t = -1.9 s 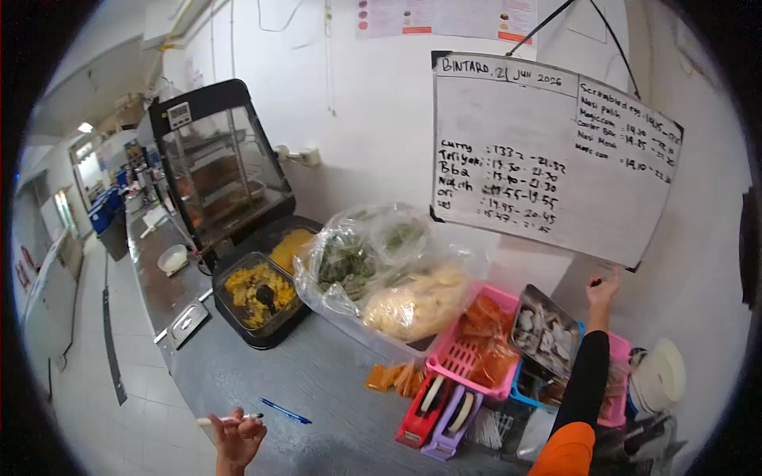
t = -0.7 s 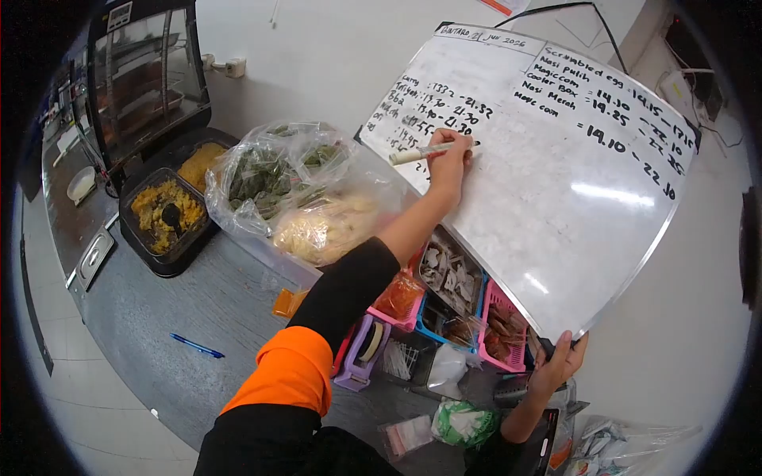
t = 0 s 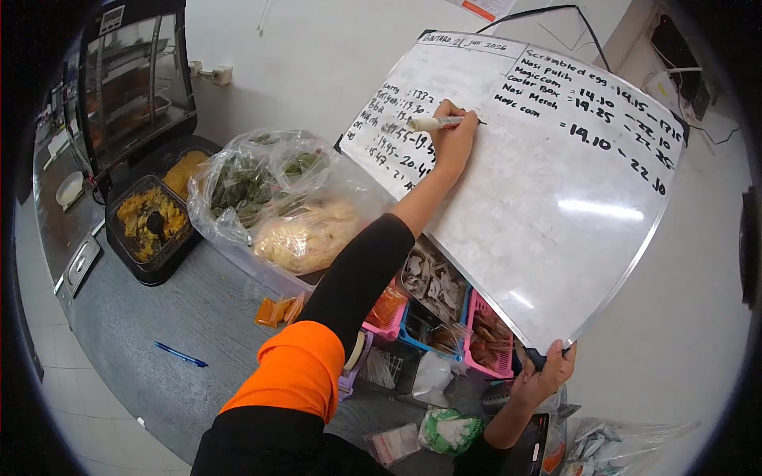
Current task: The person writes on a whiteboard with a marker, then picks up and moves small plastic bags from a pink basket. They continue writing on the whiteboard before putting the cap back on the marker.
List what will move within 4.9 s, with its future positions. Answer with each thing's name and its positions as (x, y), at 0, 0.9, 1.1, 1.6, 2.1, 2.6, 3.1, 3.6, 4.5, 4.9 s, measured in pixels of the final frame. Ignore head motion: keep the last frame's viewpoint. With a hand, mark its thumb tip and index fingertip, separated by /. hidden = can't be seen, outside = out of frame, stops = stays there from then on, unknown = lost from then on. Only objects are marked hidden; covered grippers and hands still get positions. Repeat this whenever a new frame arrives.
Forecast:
white marker pen: (443, 123) (451, 124) (450, 123) (453, 125) (457, 125) (464, 129) (467, 132) (481, 138) (508, 149) (518, 145)
hanging whiteboard: (524, 170) (519, 172) (520, 171) (522, 175) (527, 177) (531, 178) (533, 175) (549, 182) (555, 188) (545, 178)
left hand: (477, 115)/(467, 121) (487, 122)/(475, 128) (488, 125)/(473, 132) (489, 122)/(478, 127) (492, 125)/(482, 132) (504, 130)/(492, 137) (508, 133)/(495, 141) (522, 140)/(510, 147) (542, 147)/(523, 153) (545, 150)/(530, 152)
right hand: (557, 343)/(557, 325) (559, 340)/(566, 324) (560, 340)/(567, 323) (550, 344)/(553, 325) (550, 344)/(549, 327) (549, 344)/(551, 327) (550, 346)/(546, 329) (547, 339)/(545, 326) (544, 345)/(537, 338) (538, 345)/(536, 334)

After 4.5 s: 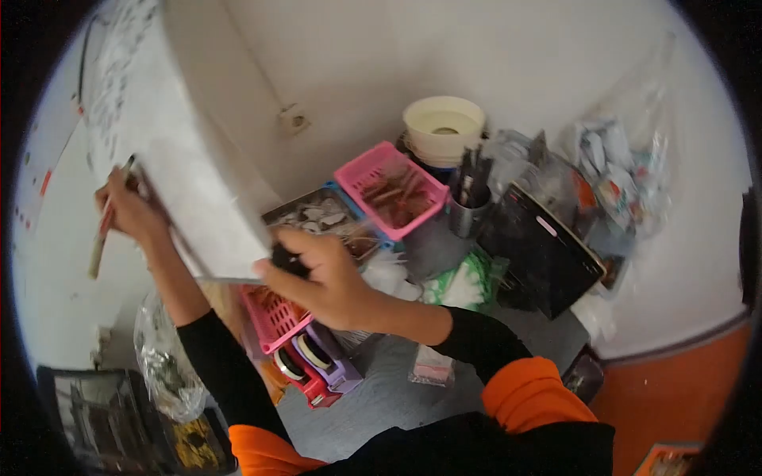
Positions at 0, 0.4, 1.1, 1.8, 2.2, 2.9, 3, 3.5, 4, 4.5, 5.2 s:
white marker pen: (108, 218) (104, 211) (107, 222) (111, 313) (172, 410) outside outside outside (205, 475) (224, 466) (226, 459)
hanging whiteboard: (161, 143) (173, 136) (146, 184) (139, 180) (149, 162) (133, 182) (132, 183) (137, 173) (138, 171) (146, 162) (154, 162)
left hand: (115, 169)/(118, 192) (117, 165)/(117, 184) (112, 166)/(117, 182) (86, 292)/(102, 283) (166, 399)/(146, 373) outside outside outside (198, 468)/outside (214, 453)/(213, 457) (231, 433)/(241, 451)
right hand: (263, 268)/(266, 259) (267, 269)/(265, 254) (265, 267)/(262, 244) (270, 253)/(272, 241) (296, 214)/(298, 213) (287, 214)/(299, 213) (283, 217)/(295, 216) (289, 215)/(299, 210) (291, 216)/(301, 219) (288, 208)/(298, 210) (292, 207)/(298, 209)

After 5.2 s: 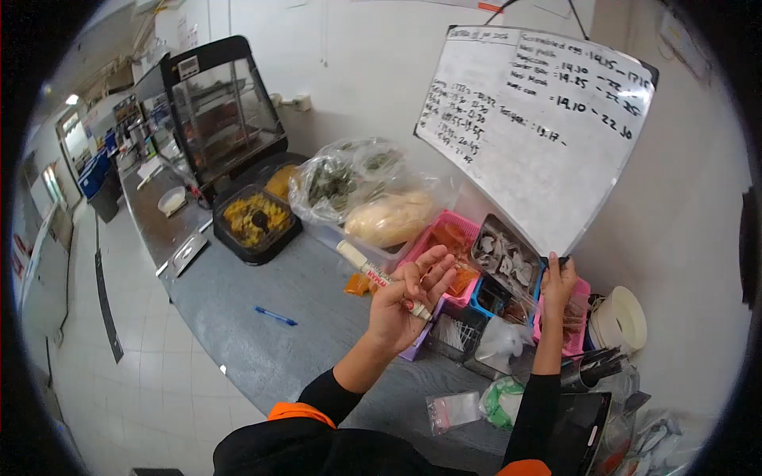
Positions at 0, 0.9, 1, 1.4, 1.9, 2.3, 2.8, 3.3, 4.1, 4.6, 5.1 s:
white marker pen: (383, 280) (528, 151) (525, 148) (525, 152) (523, 151) (533, 152) (536, 169) (392, 256) (282, 303) (460, 135) (471, 130)
hanging whiteboard: (536, 129) (545, 126) (544, 126) (542, 124) (542, 122) (540, 120) (537, 126) (549, 144) (541, 142) (538, 137) (538, 137)
left hand: (421, 280)/(410, 293) (561, 137)/(554, 142) (558, 131)/(550, 138) (560, 139)/(551, 146) (558, 133)/(546, 139) (571, 139)/(562, 145) (580, 157)/(570, 159) (422, 236)/(416, 238) (298, 276)/(294, 279) (487, 118)/(482, 119) (492, 117)/(486, 120)
right hand: (555, 254)/(554, 259) (542, 257)/(548, 259) (539, 257)/(545, 259) (535, 256)/(542, 258) (530, 255)/(538, 258) (528, 255)/(536, 260) (534, 259)/(541, 257) (599, 267)/(597, 266) (580, 265)/(579, 262) (577, 271)/(577, 267) (580, 272)/(578, 262)

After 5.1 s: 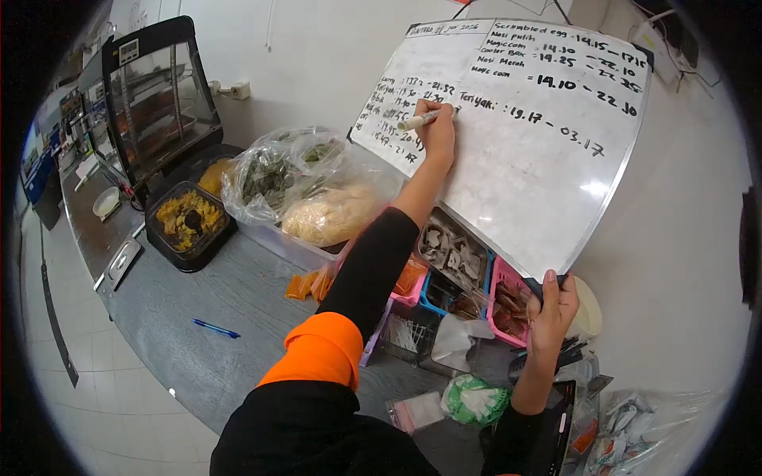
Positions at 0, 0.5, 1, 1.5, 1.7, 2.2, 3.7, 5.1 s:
white marker pen: (425, 118) (430, 118) (434, 118) (439, 127) (456, 130) (456, 132) (469, 135) (369, 273)
left hand: (451, 105)/(443, 109) (457, 106)/(448, 109) (461, 106)/(453, 112) (478, 115)/(469, 119) (490, 118)/(481, 122) (491, 120)/(485, 126) (507, 126)/(499, 131) (380, 267)/(392, 237)
right hand: (550, 273)/(547, 262) (548, 274)/(547, 263) (547, 273)/(546, 263) (544, 272)/(544, 270) (543, 272)/(542, 273) (539, 273)/(540, 273) (529, 272)/(530, 263) (536, 270)/(533, 272)

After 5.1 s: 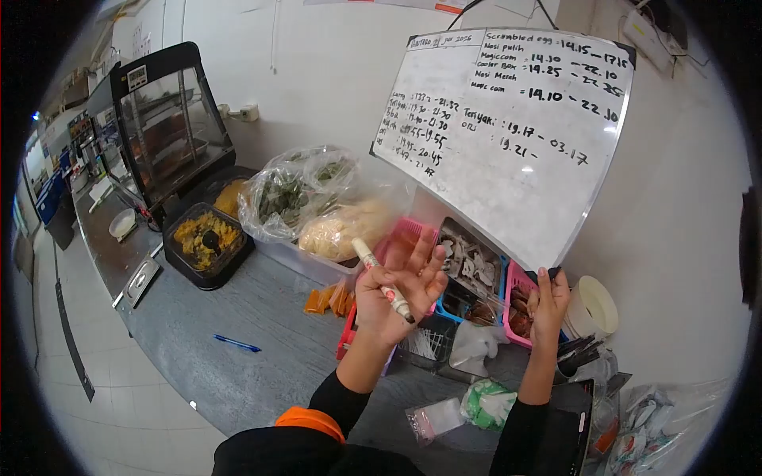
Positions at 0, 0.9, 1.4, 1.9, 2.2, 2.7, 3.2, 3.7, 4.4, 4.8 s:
white marker pen: (383, 281) (371, 296) (368, 299) (370, 302) (370, 301) (383, 298) (402, 288) (485, 173) (512, 202) (526, 206)
left hand: (393, 275)/(403, 246) (390, 303)/(370, 323) (386, 303)/(368, 326) (384, 310)/(372, 329) (381, 305)/(373, 322) (396, 300)/(385, 317) (424, 292)/(425, 293) (519, 156)/(512, 151) (534, 173)/(529, 174) (553, 179)/(547, 178)
right hand: (544, 270)/(542, 273) (540, 270)/(540, 272) (538, 269)/(538, 269) (537, 270)/(537, 265) (537, 270)/(536, 265) (535, 270)/(535, 263) (530, 269)/(529, 267) (520, 268)/(519, 271) (525, 271)/(523, 273) (531, 271)/(529, 267)

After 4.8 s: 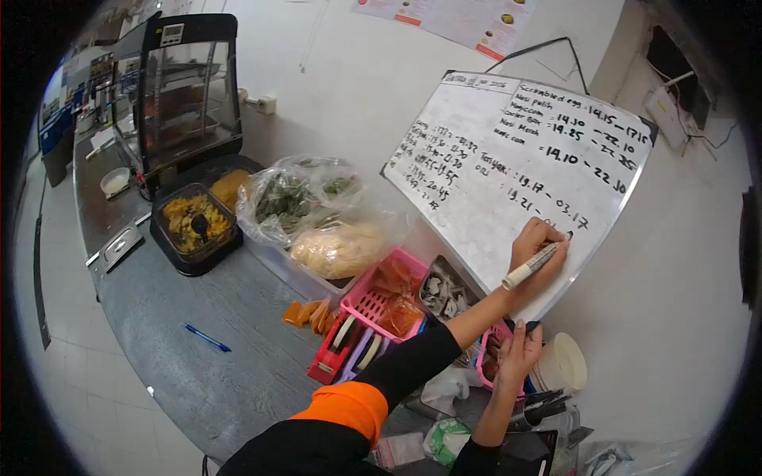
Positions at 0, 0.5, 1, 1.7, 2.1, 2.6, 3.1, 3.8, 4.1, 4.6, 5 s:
white marker pen: (533, 263) (517, 263) (329, 357) (190, 334) (184, 334) (188, 334) (193, 335) (195, 337) (225, 329) (451, 190) (450, 194)
hanging whiteboard: (522, 184) (518, 183) (522, 191) (511, 198) (509, 189) (513, 186) (510, 187) (515, 193) (511, 193) (524, 194) (523, 195)
black marker cap: hidden hidden (553, 339) (538, 332) (534, 329) (533, 331) (537, 332) (533, 331) (533, 334) (539, 353) (538, 354)
left hand: (563, 243)/(558, 240) (554, 256)/(547, 254) (366, 339)/(359, 339) (200, 309)/(198, 310) (194, 308)/(193, 309) (198, 309)/(197, 308) (203, 311)/(203, 311) (201, 313)/(202, 314) (241, 304)/(239, 305) (471, 174)/(464, 175) (471, 180)/(464, 184)
right hand: (522, 324)/(521, 319) (524, 323)/(523, 320) (574, 326)/(562, 328) (557, 315)/(547, 318) (554, 314)/(540, 320) (554, 315)/(540, 323) (557, 318)/(542, 319) (553, 314)/(540, 320) (552, 319)/(540, 317) (569, 336)/(549, 346) (567, 337)/(547, 338)

